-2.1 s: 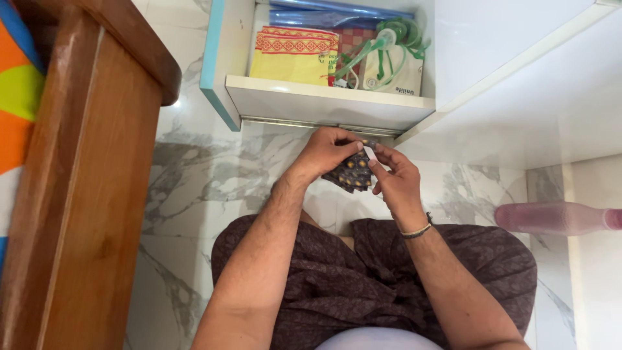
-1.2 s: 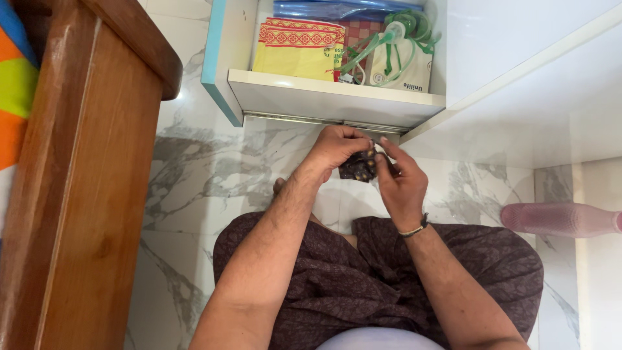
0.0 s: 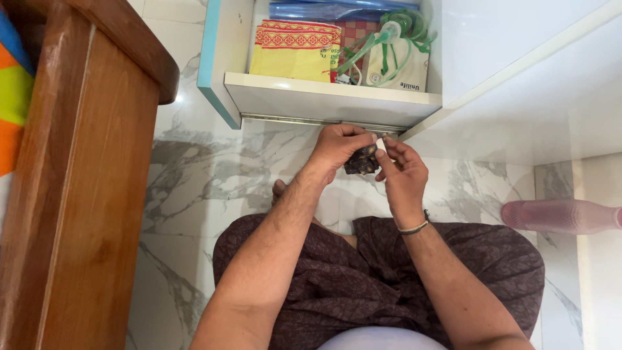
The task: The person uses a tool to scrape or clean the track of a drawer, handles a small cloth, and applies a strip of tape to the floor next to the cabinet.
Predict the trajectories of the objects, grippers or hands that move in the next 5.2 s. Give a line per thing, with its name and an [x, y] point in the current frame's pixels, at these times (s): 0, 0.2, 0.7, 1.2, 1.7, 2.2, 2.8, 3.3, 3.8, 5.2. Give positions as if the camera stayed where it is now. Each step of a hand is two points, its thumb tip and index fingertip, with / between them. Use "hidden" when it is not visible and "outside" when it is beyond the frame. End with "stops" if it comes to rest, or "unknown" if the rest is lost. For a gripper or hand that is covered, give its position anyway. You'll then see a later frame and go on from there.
dark dotted cloth: [363, 158] [364, 162] [363, 167] [350, 140] [345, 133] [339, 130] [318, 128] [284, 124] [253, 120] [338, 130]
orange-handled utility knife: [386, 156] [385, 156] [380, 150] [376, 143] [374, 136] [372, 129] [348, 128] [309, 124] [280, 121] [370, 134]
left hand: [373, 137]/[372, 140] [371, 140]/[372, 141] [362, 143]/[364, 143] [345, 134]/[347, 123] [339, 136]/[336, 128] [280, 138]/[246, 136] [217, 124]/[206, 103] [210, 118]/[202, 104] [224, 121]/[207, 100] [225, 114]/[208, 97]
right hand: [380, 150]/[384, 141] [380, 144]/[374, 147] [365, 143]/[369, 141] [347, 127]/[349, 123] [345, 126]/[347, 125] [341, 127]/[342, 129] [315, 125]/[320, 130] [277, 123]/[283, 126] [248, 124]/[247, 121] [340, 129]/[345, 134]

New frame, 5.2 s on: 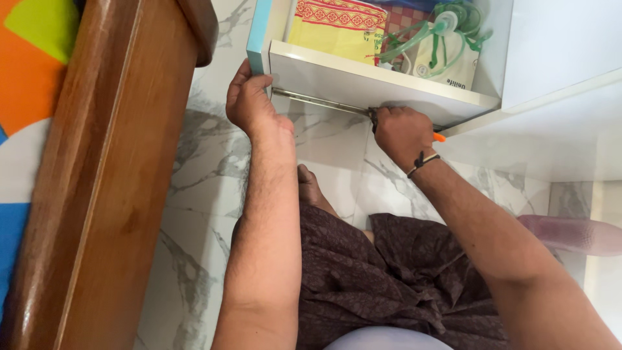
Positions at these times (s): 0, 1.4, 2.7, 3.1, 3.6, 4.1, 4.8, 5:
dark dotted cloth: [374, 119] [316, 132] [332, 168] stops
orange-handled utility knife: [413, 127] [335, 120] [365, 123] [339, 114] [312, 107] [301, 107] [338, 162] [340, 162]
left hand: [268, 81]/[251, 60] [242, 87]/[230, 63] [225, 61]/[228, 48] [223, 57]/[227, 45] [221, 60]/[225, 47] [221, 60]/[226, 47] [328, 129]/[316, 125] [322, 134]/[313, 138]
right hand: [382, 118]/[387, 123] [323, 117]/[327, 111] [344, 115]/[337, 110] [318, 105]/[309, 100] [291, 99]/[282, 96] [284, 104]/[283, 96] [330, 148]/[330, 137] [337, 159]/[338, 149]

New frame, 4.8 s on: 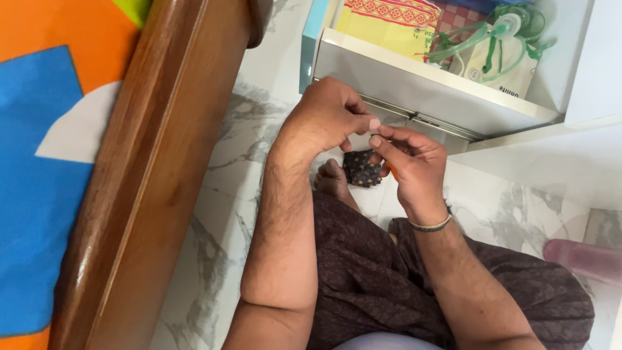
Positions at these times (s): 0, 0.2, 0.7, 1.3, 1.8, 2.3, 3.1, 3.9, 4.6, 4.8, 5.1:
orange-handled utility knife: [384, 157] [384, 157] [399, 185] [465, 143] [460, 137] [466, 139] [438, 186] [489, 168] [498, 160] [492, 156] [463, 143]
white drawer with turquoise front: [433, 37] [433, 37] [433, 37] [432, 68] [434, 66] [434, 51] stops
left hand: [382, 120]/[369, 115] [372, 126]/[362, 129] [323, 100]/[313, 106] [324, 79]/[308, 64] [338, 76]/[315, 63] [357, 109]/[349, 118] [430, 112]/[422, 119] [412, 137]/[403, 139] [407, 159]/[404, 153] [409, 161]/[404, 155] [395, 149]/[392, 146]
right hand: [377, 141]/[379, 130] [381, 154]/[383, 144] [394, 182]/[394, 175] [446, 126]/[443, 123] [440, 122]/[437, 119] [446, 119]/[443, 119] [434, 182]/[437, 176] [476, 156]/[482, 147] [482, 141]/[474, 135] [474, 140]/[465, 132] [447, 128]/[438, 118]

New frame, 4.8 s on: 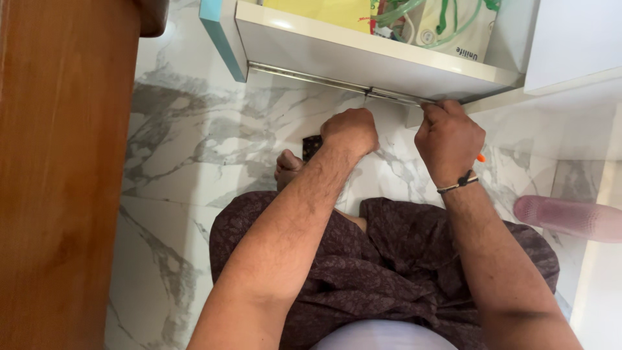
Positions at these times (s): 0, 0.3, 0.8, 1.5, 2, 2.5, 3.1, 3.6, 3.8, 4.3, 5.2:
dark dotted cloth: [312, 147] [312, 147] [335, 154] [423, 174] [444, 125] [420, 110] [416, 108] [397, 106] [378, 102] [321, 176] [485, 292]
orange-handled utility knife: [451, 129] [418, 120] [435, 174] [410, 192] [428, 143] [414, 121] [421, 133] [400, 130] [381, 125] [328, 183] [453, 252]
white drawer with turquoise front: [369, 21] [369, 21] [369, 21] [369, 21] [369, 21] [369, 21] [369, 21] [363, 13] [360, 14] [372, 16] [399, 9]
left hand: [366, 145]/[362, 138] [351, 133]/[349, 128] [320, 130]/[318, 123] [403, 141]/[405, 140] [381, 100]/[389, 100] [345, 86]/[346, 81] [204, 30]/[122, 11] [245, 13]/outside [245, 24]/outside [223, 22]/outside [278, 36]/[210, 16]
right hand: [430, 114]/[421, 106] [398, 105]/[387, 95] [423, 168]/[425, 160] [377, 183]/[408, 146] [422, 137]/[426, 110] [411, 119]/[414, 98] [405, 117]/[404, 95] [384, 115]/[384, 93] [367, 110]/[365, 93] [308, 169]/[310, 155] [444, 235]/[447, 207]

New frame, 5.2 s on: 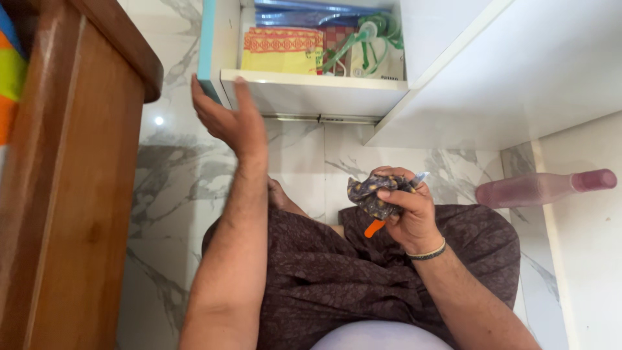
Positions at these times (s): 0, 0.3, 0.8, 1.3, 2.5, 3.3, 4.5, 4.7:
dark dotted cloth: [379, 194] [382, 187] [384, 190] [393, 189] [380, 187] [376, 184] [370, 186] [369, 186]
orange-handled utility knife: [394, 207] [398, 205] [401, 208] [408, 208] [394, 205] [385, 202] [379, 204] [378, 204]
white drawer with turquoise front: [309, 51] [317, 41] [317, 41] [317, 41] [369, 35] [384, 41] [387, 47] [389, 55]
left hand: [238, 80]/[194, 76] [370, 144]/[368, 138] [371, 162]/[375, 153] [290, 96]/[276, 93] [325, 109]/[316, 89] outside [379, 17]/[380, 7] [392, 20]/[390, 8]
right hand: [383, 195]/[380, 174] [384, 184]/[381, 168] [385, 185]/[383, 175] [394, 183]/[392, 174] [381, 181]/[379, 175] [376, 177]/[379, 179] [369, 179]/[372, 181] [368, 180]/[372, 182]

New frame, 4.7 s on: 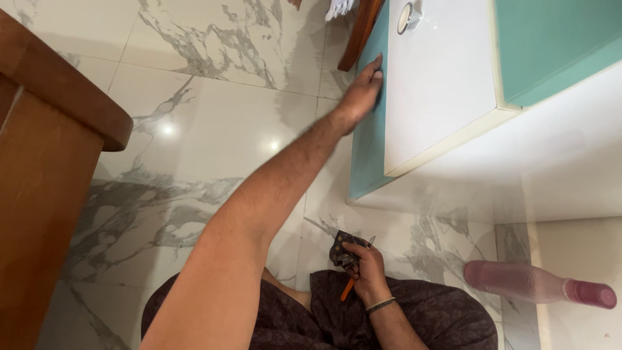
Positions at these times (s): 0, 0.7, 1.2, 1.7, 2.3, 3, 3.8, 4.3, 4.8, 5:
dark dotted cloth: [347, 251] [342, 256] [354, 291] [361, 291] [363, 284] [350, 277] [325, 259] [333, 260] stops
orange-handled utility knife: [355, 273] [351, 279] [362, 315] [367, 320] [377, 317] [390, 312] [399, 219] [398, 210] [403, 212] [402, 214]
white drawer with turquoise front: [370, 117] [370, 134] [392, 201] stops
left hand: [379, 76]/[379, 60] [361, 81]/[376, 79] [372, 179]/[352, 156] [340, 284]/[333, 302] [347, 272]/[340, 260] [337, 262]/[329, 255] [328, 248]/[321, 246] [335, 250]/[330, 249] stops
right hand: [346, 244]/[351, 245] [340, 248]/[343, 249] [356, 283]/[358, 284] [370, 284]/[367, 281] [385, 288]/[370, 269] [403, 270]/[391, 260] [396, 213]/[399, 209] [389, 204]/[395, 204] stops

